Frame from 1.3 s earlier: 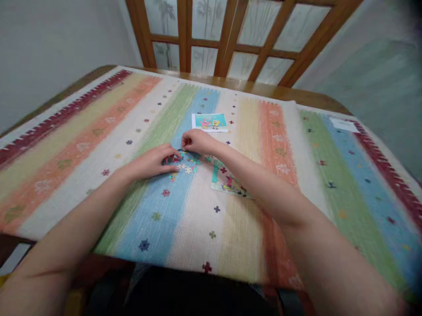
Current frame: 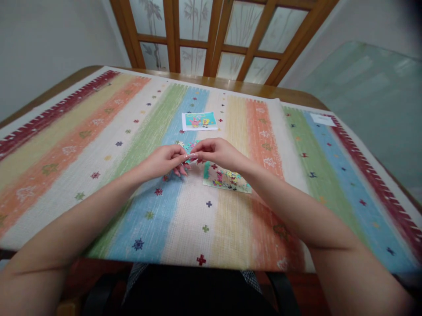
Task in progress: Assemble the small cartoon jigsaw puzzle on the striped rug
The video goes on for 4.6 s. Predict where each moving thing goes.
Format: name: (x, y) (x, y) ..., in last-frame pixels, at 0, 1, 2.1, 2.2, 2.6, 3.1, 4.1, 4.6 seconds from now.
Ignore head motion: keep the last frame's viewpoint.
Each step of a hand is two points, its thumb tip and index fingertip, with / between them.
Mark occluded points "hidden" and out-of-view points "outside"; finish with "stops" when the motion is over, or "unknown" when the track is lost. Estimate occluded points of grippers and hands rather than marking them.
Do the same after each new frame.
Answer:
pink and teal puzzle piece: (190, 156) (221, 166) (215, 166) (215, 166) (217, 167) hidden hidden hidden
left hand: (195, 158)/(187, 162) (217, 189)/(222, 181) (220, 191)/(221, 179) (220, 191)/(221, 179) (222, 191)/(221, 179) (222, 189)/(220, 181) (172, 179)/(164, 170) (171, 160)/(167, 156)
right hand: (191, 157)/(192, 158) (221, 163)/(224, 165) (218, 164)/(220, 164) (219, 162)/(220, 162) (228, 168)/(224, 167) (227, 171)/(223, 169) (187, 169)/(184, 166) (194, 163)/(192, 161)

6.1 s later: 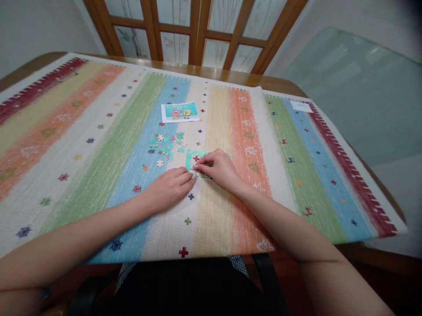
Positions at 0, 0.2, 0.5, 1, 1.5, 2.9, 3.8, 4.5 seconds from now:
orange and green puzzle piece: (144, 167) (144, 167) (144, 167) (144, 167) hidden hidden (145, 168) (174, 162)
left hand: (192, 186)/(194, 183) (192, 186)/(194, 183) (192, 185)/(195, 183) (193, 170)/(194, 173) (194, 165)/(191, 167) (196, 168)/(192, 166) (146, 171)/(147, 166) (172, 163)/(171, 163)
right hand: (195, 166)/(196, 168) (195, 166)/(197, 169) (196, 170)/(198, 172) (195, 165)/(199, 169) (208, 181)/(205, 182) (204, 184)/(202, 182) (204, 161)/(204, 166) (223, 157)/(220, 161)

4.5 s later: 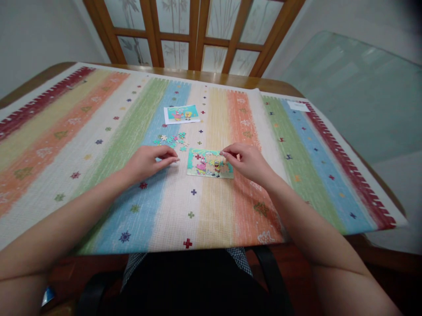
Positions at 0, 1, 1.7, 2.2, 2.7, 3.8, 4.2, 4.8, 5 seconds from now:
orange and green puzzle piece: (178, 160) (211, 167) (213, 165) (214, 164) (213, 164) hidden hidden hidden hidden
left hand: (176, 160)/(175, 161) (211, 166)/(208, 166) (212, 168)/(207, 165) (213, 169)/(207, 165) (204, 167)/(208, 164) (210, 176)/(208, 167) stops
right hand: (223, 154)/(221, 159) (220, 182)/(218, 183) (220, 182)/(217, 183) (220, 181)/(218, 183) (220, 184)/(219, 184) (220, 172)/(210, 169) (221, 172)/(211, 170) (219, 168)/(213, 170) (219, 169)/(213, 170)

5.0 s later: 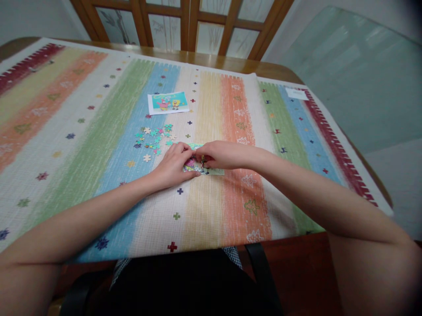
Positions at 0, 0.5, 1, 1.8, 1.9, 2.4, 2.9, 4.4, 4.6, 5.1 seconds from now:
left hand: (197, 173)/(196, 159) (191, 160)/(196, 154) (180, 175)/(193, 172) (185, 176)/(193, 173) (185, 177)/(193, 172) (184, 177)/(194, 173) (183, 175)/(193, 168) (180, 178)/(192, 169) stops
right hand: (208, 164)/(202, 165) (206, 155)/(206, 156) (196, 159)/(193, 161) (194, 161)/(194, 161) (196, 158)/(196, 159) (205, 174)/(196, 167) (203, 173)/(195, 167) (197, 165)/(196, 159) (196, 165)/(196, 159) (200, 168)/(196, 162)

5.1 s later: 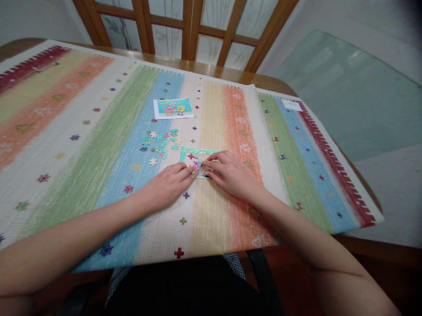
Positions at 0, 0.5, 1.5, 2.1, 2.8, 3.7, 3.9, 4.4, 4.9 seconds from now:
left hand: (187, 183)/(196, 175) (186, 182)/(196, 175) (187, 182)/(195, 175) (179, 167)/(192, 165) (138, 140)/(143, 137) (162, 138)/(160, 134) (161, 139)/(159, 136) (152, 139)/(154, 133) (156, 134)/(153, 134)
right hand: (206, 173)/(201, 166) (202, 169)/(201, 164) (205, 158)/(207, 156) (217, 150)/(218, 149) (186, 131)/(185, 132) (179, 132)/(177, 131) (180, 134)/(178, 132) (174, 134)/(170, 133) (166, 137)/(162, 137)

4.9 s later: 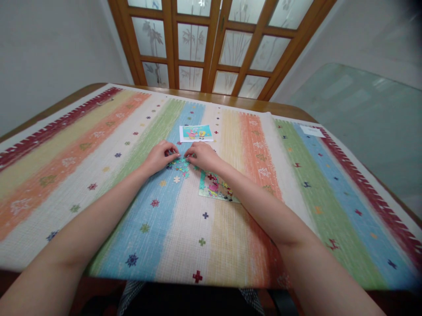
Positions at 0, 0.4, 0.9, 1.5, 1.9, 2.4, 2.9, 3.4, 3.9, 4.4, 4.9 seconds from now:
teal puzzle piece: hidden hidden hidden (178, 155) (190, 151) (222, 173) (222, 176) stops
left hand: (180, 155)/(177, 155) (176, 157)/(178, 156) (171, 161)/(171, 158) (176, 161)/(173, 157) (189, 152)/(186, 155) (220, 172)/(217, 177) (216, 177)/(218, 178) (212, 185)/(217, 183) stops
right hand: (188, 158)/(184, 158) (185, 160)/(181, 158) (182, 156)/(178, 154) (182, 160)/(180, 157) (192, 155)/(192, 151) (228, 178)/(224, 175) (230, 179)/(227, 180) (222, 181)/(220, 182) (227, 184)/(221, 182) (233, 185)/(223, 181) (231, 184)/(223, 183)

